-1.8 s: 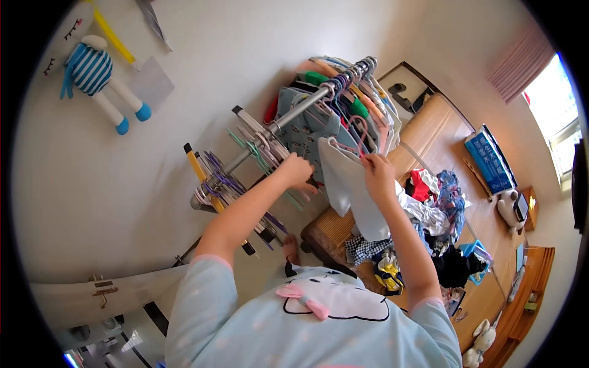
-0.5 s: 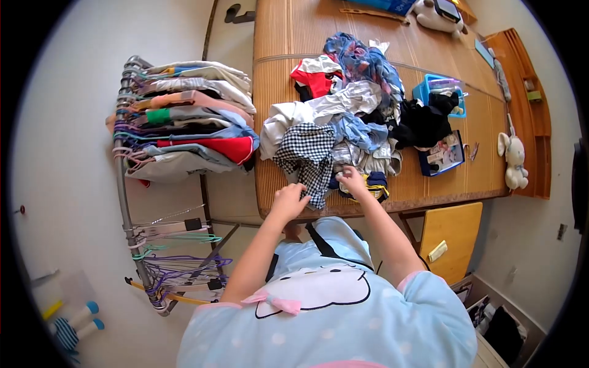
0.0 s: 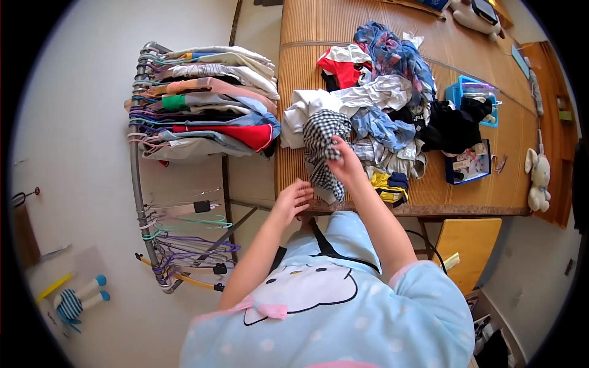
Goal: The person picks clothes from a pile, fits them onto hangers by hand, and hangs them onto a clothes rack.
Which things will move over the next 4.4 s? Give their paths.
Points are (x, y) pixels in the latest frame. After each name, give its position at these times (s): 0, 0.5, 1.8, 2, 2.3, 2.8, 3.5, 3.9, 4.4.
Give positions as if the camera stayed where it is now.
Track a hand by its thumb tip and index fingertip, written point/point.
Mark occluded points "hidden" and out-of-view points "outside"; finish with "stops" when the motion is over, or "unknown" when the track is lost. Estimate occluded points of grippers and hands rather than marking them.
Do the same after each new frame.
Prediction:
black and white checkered shorts: (325, 147) (326, 185) (276, 243) (264, 221) (261, 253) (236, 263) (264, 266) (265, 263) (276, 260)
pale pink clip hanger with black ends: (179, 209) (179, 209) (179, 209) (179, 209) (179, 209) (179, 209) (179, 209) (157, 193) (192, 181)
left hand: (300, 180)/(308, 184) (301, 177)/(325, 174) (244, 262)/(232, 254) (236, 267)/(233, 252) (218, 281)/(222, 267) (202, 289)/(181, 278) (259, 287)/(250, 271) stops
right hand: (333, 147)/(331, 137) (356, 227)/(370, 184) (264, 240)/(263, 224) (308, 223)/(277, 201) (279, 257)/(263, 247) (248, 278)/(219, 233) (192, 220)/(180, 205) (184, 207)/(183, 199) (236, 189)/(231, 176)

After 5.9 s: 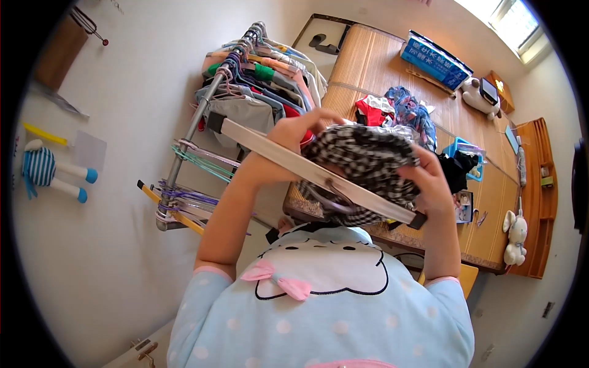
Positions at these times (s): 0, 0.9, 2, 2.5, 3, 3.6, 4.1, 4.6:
black and white checkered shorts: (361, 170) (380, 144) (353, 158) (353, 127) (376, 97) (379, 119) (362, 149) (273, 135)
pale pink clip hanger with black ends: (313, 173) (327, 205) (344, 123) (373, 56) (402, 10) (404, 30) (359, 111) (252, 106)
left hand: (336, 154)/(334, 121) (306, 149)/(298, 126) (293, 96)/(297, 85) (291, 84)/(293, 77) (331, 153)/(336, 122) (298, 160)/(304, 124) (234, 123)/(237, 121) (215, 166)/(225, 163)
right hand: (398, 173)/(391, 150) (437, 133)/(430, 109) (423, 167)/(436, 157) (456, 115)/(461, 110) (484, 94)/(484, 91) (491, 106)/(486, 110) (428, 144)/(429, 142) (291, 118)/(303, 111)

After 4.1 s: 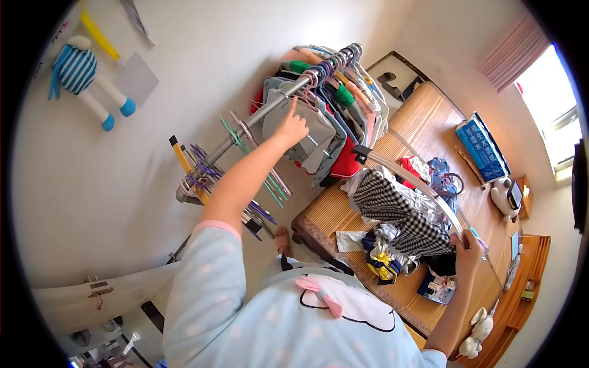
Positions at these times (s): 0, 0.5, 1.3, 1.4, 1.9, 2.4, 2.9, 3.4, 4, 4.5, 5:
black and white checkered shorts: (400, 213) (325, 159) (297, 132) stops
pale pink clip hanger with black ends: (419, 184) (324, 127) (305, 112) stops
white shirt with cartoon print: (355, 186) (355, 186) (355, 186) (355, 186) (399, 190) (441, 196) (494, 237) (503, 278) (454, 286) (310, 258) (267, 241)
left hand: (296, 131)/(299, 129) (262, 164)/(273, 166) (277, 172)/(289, 165) (297, 181)/(308, 173) (356, 255)/(363, 246) (372, 237)/(375, 208) (421, 230)/(428, 219) (429, 217)/(434, 200) (416, 238)/(411, 225) (377, 297)/(374, 288) (358, 275)/(355, 267)
right hand: (457, 238)/(459, 237) (356, 158)/(369, 157) (343, 142)/(356, 136) (369, 179)/(374, 177) (373, 218)/(385, 219) (412, 214)/(402, 206) (477, 267)/(480, 255) (455, 269)/(466, 267) (450, 287)/(448, 286) (295, 186)/(294, 176) (268, 176)/(271, 175)

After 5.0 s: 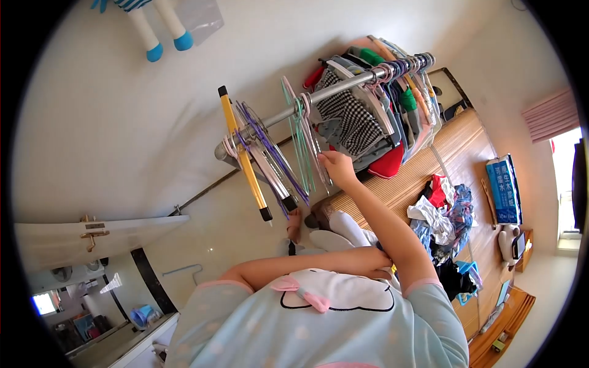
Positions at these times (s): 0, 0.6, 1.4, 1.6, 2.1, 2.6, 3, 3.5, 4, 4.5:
white shirt with cartoon print: (342, 233) (344, 232) (335, 216) (333, 212) (343, 210) (334, 205) (332, 203) (332, 199) (365, 204) (441, 238)
thin silver wire hanger: (318, 152) (309, 137) (318, 128) (331, 125) (342, 124) (355, 136) (354, 133) (359, 130) (443, 220) (470, 288)
left hand: (389, 280)/(385, 271) (390, 279)/(385, 272) (322, 188)/(317, 193) (320, 186)/(316, 191) (332, 186)/(326, 188) (325, 182)/(319, 185) (329, 171)/(322, 174) (318, 175)/(312, 175) (372, 202)/(366, 200) (459, 227)/(455, 222)
right hand: (319, 156)/(321, 156) (313, 164)/(315, 156) (316, 162)/(317, 158) (337, 157)/(331, 157) (354, 151)/(347, 151) (377, 158)/(368, 158) (377, 157)/(373, 155) (379, 156)/(378, 151) (459, 253)/(450, 254) (475, 343)/(467, 338)

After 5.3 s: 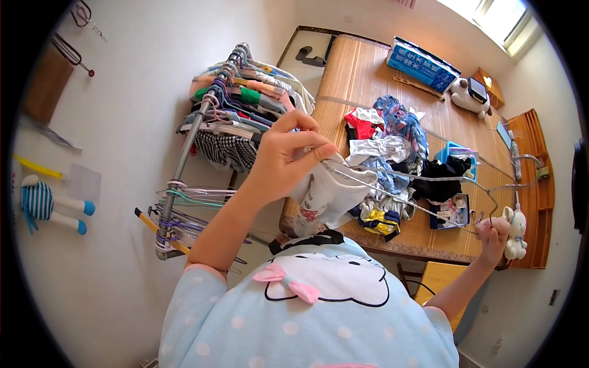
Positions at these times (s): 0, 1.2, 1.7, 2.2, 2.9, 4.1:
white shirt with cartoon print: (329, 195) (306, 184) (308, 181) (345, 182) (333, 175) (356, 180)
thin silver wire hanger: (433, 191) (341, 168) (316, 157) (329, 149) (325, 147) (414, 161)
left hand: (332, 154)/(331, 146) (349, 129)/(356, 134) (322, 153)/(322, 145) (338, 129)/(347, 122) (320, 109)/(328, 106) (318, 152)/(311, 126)
right hand: (495, 229)/(483, 232) (346, 183)/(341, 167) (397, 187)/(393, 169) (407, 199)/(406, 159) (393, 179)/(403, 168) (423, 162)/(413, 169)

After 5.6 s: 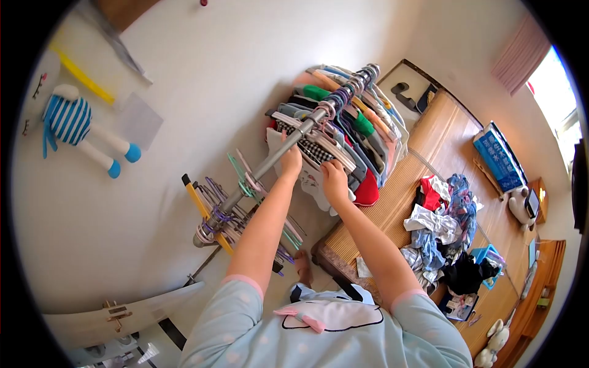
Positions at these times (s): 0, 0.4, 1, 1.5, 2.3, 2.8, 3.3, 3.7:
yellow and navy shirt: (404, 289) (404, 289) (406, 289) (405, 277) (434, 273) (453, 281) (459, 275) (450, 286)
beige garment: (368, 265) (368, 265) (368, 265) (368, 265) (444, 242) (438, 305) stops
left hand: (294, 139)/(284, 129) (297, 145)/(280, 144) (375, 267)/(372, 257) (381, 270)/(375, 268) (455, 265)/(463, 259) (463, 271)/(471, 266) (449, 257)/(453, 243) (460, 263)/(467, 257)
right hand: (324, 166)/(324, 165) (353, 200)/(354, 189) (394, 280)/(411, 274) (409, 279)/(411, 275) (460, 286)/(467, 280) (475, 296)/(478, 290) (485, 296)/(489, 293) (481, 289)/(488, 289)

